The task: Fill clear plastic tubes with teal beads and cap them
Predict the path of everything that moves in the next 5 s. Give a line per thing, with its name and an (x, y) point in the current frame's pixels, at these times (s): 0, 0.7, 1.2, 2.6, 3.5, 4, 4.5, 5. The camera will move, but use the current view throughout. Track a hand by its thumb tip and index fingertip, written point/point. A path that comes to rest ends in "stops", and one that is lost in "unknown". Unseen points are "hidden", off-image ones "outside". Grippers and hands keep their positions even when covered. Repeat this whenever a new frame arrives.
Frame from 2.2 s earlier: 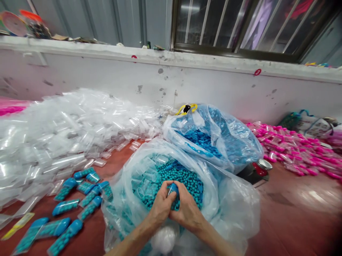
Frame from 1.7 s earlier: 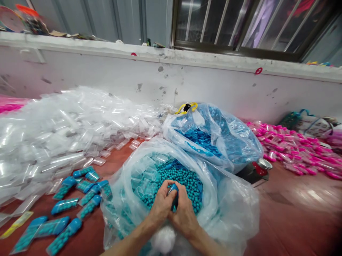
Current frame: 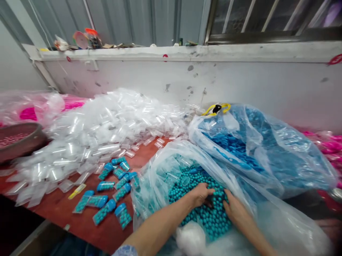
clear plastic tube: (210, 196) (197, 194) (195, 198) (196, 202) (198, 209) (198, 209) (200, 211) (204, 212)
blue tube cap: hidden hidden hidden (209, 193) (205, 203) (207, 204) (202, 203) (203, 201)
left hand: (217, 191)/(214, 191) (201, 189)/(196, 191) (202, 196)/(199, 196) (202, 200)/(200, 196) (201, 208)/(202, 201) (202, 208)/(202, 201) (204, 207)/(202, 196) (203, 210)/(201, 192)
right hand: (225, 199)/(220, 191) (214, 205)/(208, 206) (213, 197)/(208, 194) (210, 199)/(205, 188) (209, 201)/(213, 206) (209, 202)/(214, 206) (206, 199)/(209, 206) (208, 200)/(211, 207)

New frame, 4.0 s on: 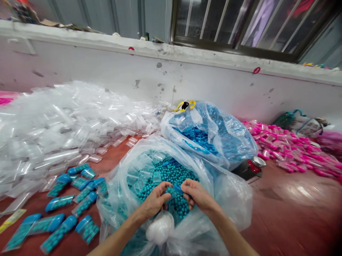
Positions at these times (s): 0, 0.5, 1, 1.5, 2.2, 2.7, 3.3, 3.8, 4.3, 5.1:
clear plastic tube: (170, 196) (172, 197) (174, 197) (173, 201) (169, 192) (169, 195) (130, 184) hidden hidden hidden
blue tube cap: (177, 189) (173, 190) (173, 188) (172, 193) (169, 186) (169, 186) (134, 180) hidden hidden hidden
left hand: (173, 194)/(173, 188) (174, 193)/(174, 184) (173, 195)/(173, 181) (175, 197)/(175, 187) (170, 192)/(170, 178) (172, 191)/(172, 184) (133, 185)/(136, 175) (104, 190)/(111, 181) (81, 200)/(87, 191) (149, 187)/(149, 178)
right hand: (179, 187)/(183, 190) (175, 185)/(179, 191) (177, 185)/(180, 191) (174, 191)/(179, 195) (172, 197)/(170, 182) (162, 205)/(167, 181) (168, 197)/(172, 175) (165, 206)/(161, 197) (166, 207)/(161, 198) (162, 181)/(158, 182)

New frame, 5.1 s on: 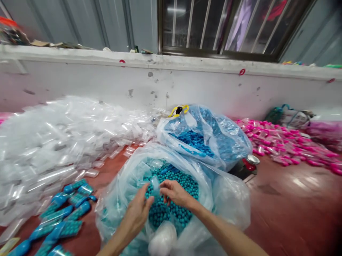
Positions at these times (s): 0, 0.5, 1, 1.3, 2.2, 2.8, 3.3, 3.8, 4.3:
clear plastic tube: (156, 186) (161, 188) (166, 190) (167, 193) (165, 198) (166, 198) (164, 200) (167, 201) (140, 198)
blue tube cap: hidden hidden hidden hidden (169, 188) (167, 190) (165, 193) (166, 193) (143, 193)
left hand: (148, 198)/(148, 187) (171, 188)/(170, 189) (174, 186)/(170, 187) (170, 187)/(168, 188) (168, 192)/(167, 194) (168, 191)/(167, 184) (167, 193)/(166, 187) (169, 193)/(168, 189) (141, 196)/(143, 189)
right hand: (161, 190)/(158, 191) (184, 176)/(181, 175) (180, 176)/(176, 175) (182, 180)/(179, 176) (175, 190)/(171, 188) (171, 191)/(168, 198) (172, 189)/(169, 180) (161, 214)/(163, 187) (161, 214)/(160, 192)

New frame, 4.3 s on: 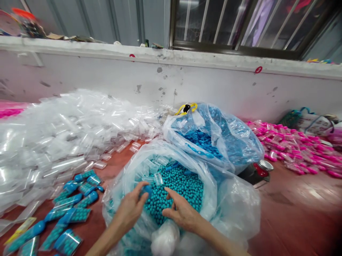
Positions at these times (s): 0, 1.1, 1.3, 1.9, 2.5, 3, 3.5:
clear plastic tube: (145, 193) (96, 198) stops
blue tube cap: (148, 189) (101, 191) stops
clear plastic tube: hidden hidden hidden (181, 183) (177, 183) (173, 184) (169, 186)
left hand: (147, 192)/(149, 185) (172, 181)/(171, 175) (175, 184)/(174, 182) (185, 178)/(186, 179) (183, 176)/(182, 177) (179, 177)/(176, 179) (173, 183)/(171, 176)
right hand: (166, 212)/(165, 190) (183, 181)/(184, 178) (192, 177)/(189, 177) (193, 179)/(189, 173) (188, 176)/(185, 175) (188, 176)/(182, 168) (180, 178)/(173, 175)

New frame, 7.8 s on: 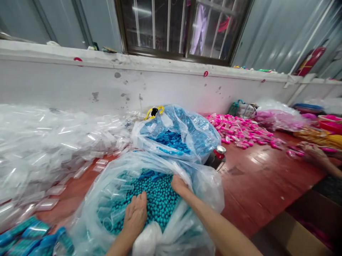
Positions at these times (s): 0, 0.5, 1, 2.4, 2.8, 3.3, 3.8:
left hand: (141, 204)/(145, 196) (141, 209)/(142, 209) (160, 195)/(158, 197) (143, 206)/(143, 205) (144, 206)/(143, 205) (146, 206)/(146, 203) (146, 208)/(147, 198)

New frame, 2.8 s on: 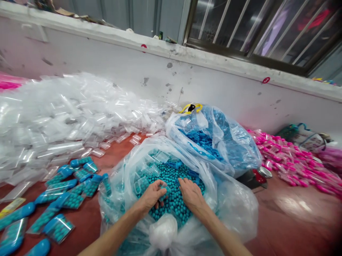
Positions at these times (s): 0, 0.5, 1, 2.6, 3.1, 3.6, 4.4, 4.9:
clear plastic tube: (163, 193) (166, 196) (169, 195) (169, 199) (91, 198) hidden hidden hidden
blue tube cap: hidden (170, 189) (171, 188) (169, 188) (96, 196) hidden hidden hidden
clear plastic tube: hidden hidden hidden hidden hidden hidden (167, 188) (173, 179)
left hand: (169, 188)/(166, 187) (172, 189)/(170, 187) (174, 190)/(172, 183) (174, 188)/(174, 185) (104, 192)/(99, 188) unknown
right hand: (183, 188)/(179, 184) (176, 193)/(169, 190) (177, 190)/(171, 188) (161, 210)/(167, 182) (190, 223)/(191, 234) (170, 184)/(166, 186) (170, 192)/(170, 191) (177, 176)/(173, 174)

